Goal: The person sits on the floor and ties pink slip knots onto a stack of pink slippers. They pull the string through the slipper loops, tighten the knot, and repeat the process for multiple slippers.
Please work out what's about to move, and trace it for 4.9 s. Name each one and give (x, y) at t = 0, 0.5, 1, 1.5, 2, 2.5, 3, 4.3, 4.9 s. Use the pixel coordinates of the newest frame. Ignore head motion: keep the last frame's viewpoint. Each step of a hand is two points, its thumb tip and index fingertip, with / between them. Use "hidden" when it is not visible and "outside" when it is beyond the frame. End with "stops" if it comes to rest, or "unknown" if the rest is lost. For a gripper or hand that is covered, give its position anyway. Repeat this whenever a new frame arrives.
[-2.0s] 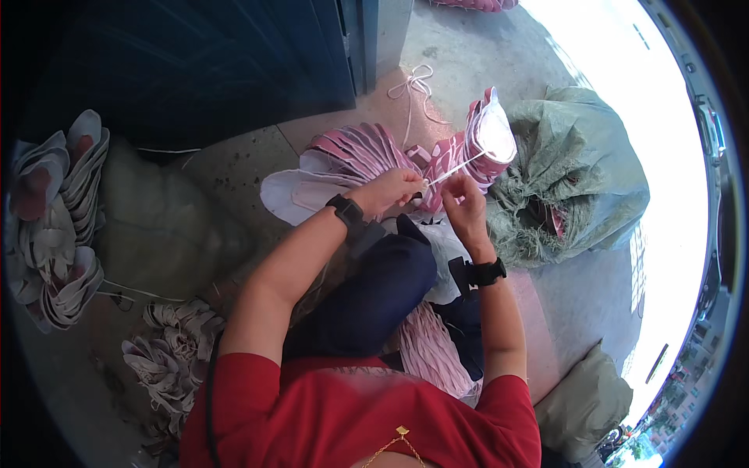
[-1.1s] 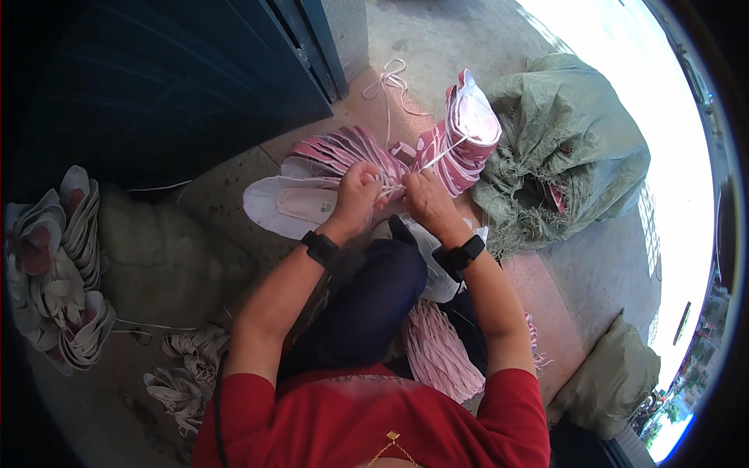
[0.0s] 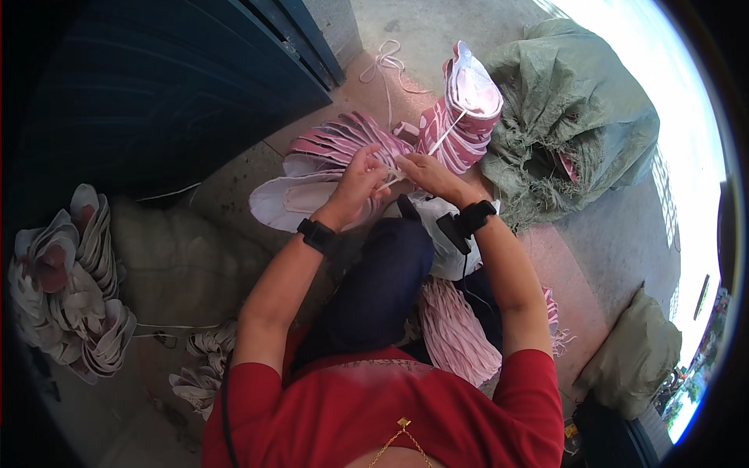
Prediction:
pink shoe upper: (302, 201) (330, 186) (329, 176) (414, 127) (428, 122) (410, 145) (443, 127) (516, 156) (514, 170)
strung stack of pink shoe uppers: (339, 146) (339, 146) (339, 146) (339, 146) (339, 146) (357, 165) (352, 160) (348, 139) (366, 121)
left hand: (384, 168)/(379, 149) (299, 155)/(291, 130) (267, 168)/(261, 160) (412, 89)/(398, 81) (398, 181)/(392, 170) (377, 128)/(355, 119) (357, 136)/(293, 110) (302, 139)/(300, 125) (399, 159)/(395, 142)
right hand: (397, 165)/(397, 164) (448, 172)/(440, 161) (447, 177)/(448, 169) (387, 195)/(406, 167) (432, 176)/(440, 177) (438, 192)/(441, 191) (444, 178)/(437, 165) (545, 175)/(535, 164) (533, 196)/(526, 177)

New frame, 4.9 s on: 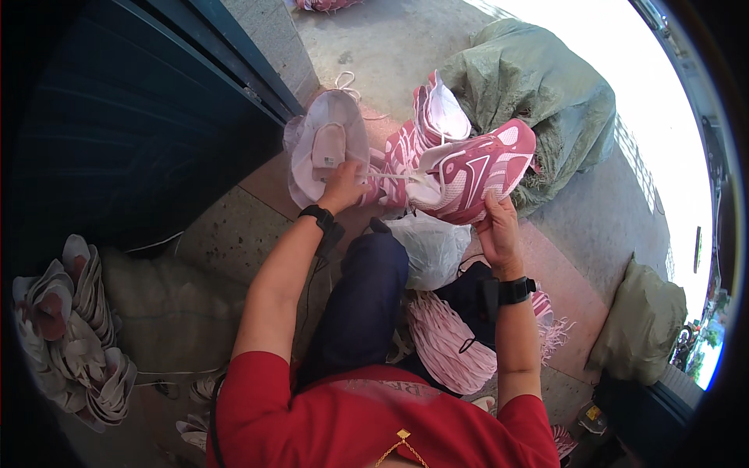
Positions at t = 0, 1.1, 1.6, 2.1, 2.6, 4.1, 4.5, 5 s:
pink shoe upper: (477, 173) (456, 274) (462, 284) (460, 279) (453, 276) stops
strung stack of pink shoe uppers: (330, 152) (319, 205) (320, 212) stops
left hand: (366, 183)/(360, 168) (385, 297)/(364, 293) (430, 288)/(417, 275) (429, 296)/(427, 280) (424, 291)/(421, 272) (399, 303)/(397, 298) (246, 351)/(248, 342) (393, 364)/(400, 359)
right hand: (492, 191)/(483, 175) (489, 284)/(480, 270) (503, 291)/(487, 276) (471, 312)/(482, 300) (459, 306)/(468, 298) (536, 354)/(537, 348) (467, 348)/(466, 344) (460, 337)/(460, 337)

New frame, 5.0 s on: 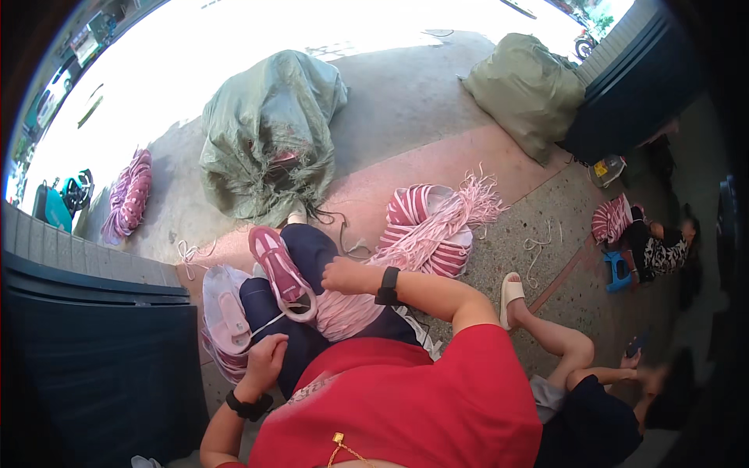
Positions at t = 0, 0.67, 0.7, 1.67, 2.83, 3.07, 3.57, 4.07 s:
single pink shoelace: hidden (292, 250) (299, 251) (285, 306) (308, 283) (308, 284) (288, 281) (280, 287)
left hand: (284, 345)/(285, 338) (261, 297)/(273, 301) (250, 304)/(262, 307) (284, 306)/(282, 305) (297, 300)/(294, 296) (295, 302)/(294, 297) (279, 291)/(276, 280) (261, 261)/(254, 258)
right hand: (333, 288)/(334, 288) (347, 208)/(348, 204) (359, 203)/(360, 198) (282, 295)/(280, 294) (285, 252)/(290, 254) (277, 251)/(284, 254) (271, 263)/(272, 262) (269, 265)/(259, 264)

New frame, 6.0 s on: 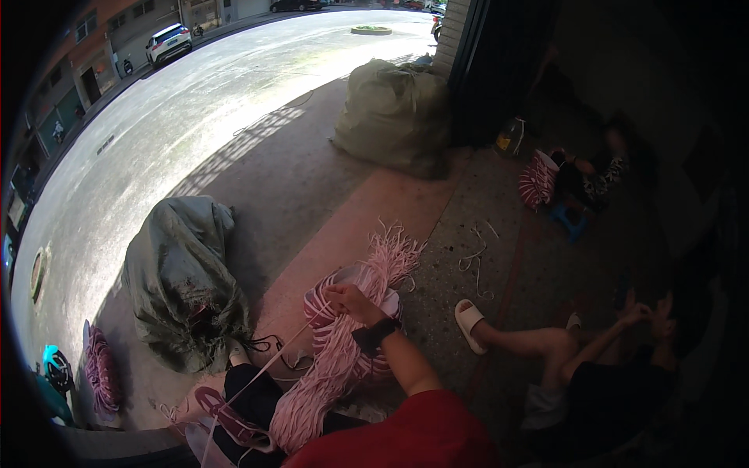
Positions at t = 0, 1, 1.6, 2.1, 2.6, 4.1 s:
single pink shoelace: (252, 381) (286, 357) (296, 357) (247, 393) (239, 395) (233, 402)
right hand: (327, 294)/(323, 295) (449, 220)/(449, 215) (478, 200)/(477, 192) (374, 270)/(370, 276) (341, 278)/(341, 282) (249, 386)/(253, 387)

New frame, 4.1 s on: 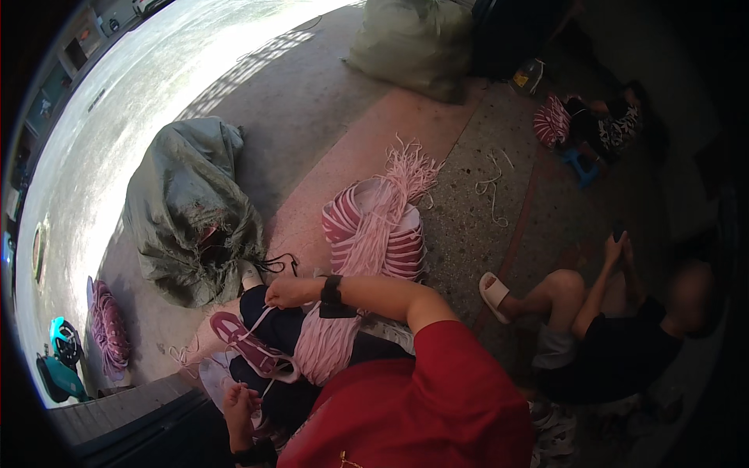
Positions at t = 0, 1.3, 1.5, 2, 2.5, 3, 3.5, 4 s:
single pink shoelace: (253, 328) (248, 335) (245, 341) (249, 338) (244, 340) (242, 333) stops
left hand: (243, 388)/(245, 386) (248, 343)/(255, 344) (251, 344)/(259, 348) (244, 347)/(250, 345) (235, 356)/(235, 346) (243, 338)/(241, 343) stops
right hand: (270, 307)/(274, 308) (252, 326)/(249, 326) (251, 333)/(249, 334) (246, 333)/(249, 329) (251, 340)/(249, 334) stops

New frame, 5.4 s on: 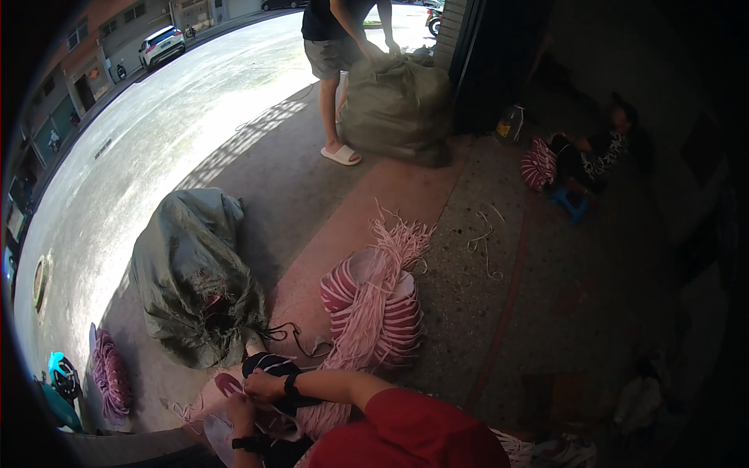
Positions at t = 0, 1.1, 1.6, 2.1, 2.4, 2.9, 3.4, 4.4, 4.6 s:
single pink shoelace: (243, 393) (245, 392) (246, 402) (310, 355) (283, 373) (252, 390) (274, 414) (249, 403) (237, 411)
left hand: (249, 398)/(243, 400) (247, 396)/(246, 398) (253, 416)/(252, 418) (241, 420)/(225, 405) (241, 418)/(238, 411) (236, 387)/(236, 385) (241, 391)/(241, 390) (241, 411)/(240, 413) (216, 428)/(219, 433)
right hand: (256, 399)/(252, 395) (255, 399)/(251, 393) (260, 411)/(258, 409) (492, 201)/(480, 205) (447, 219)/(440, 220) (260, 399)/(274, 397) (300, 425)/(317, 416) (257, 403)/(252, 388) (262, 399)/(254, 389)

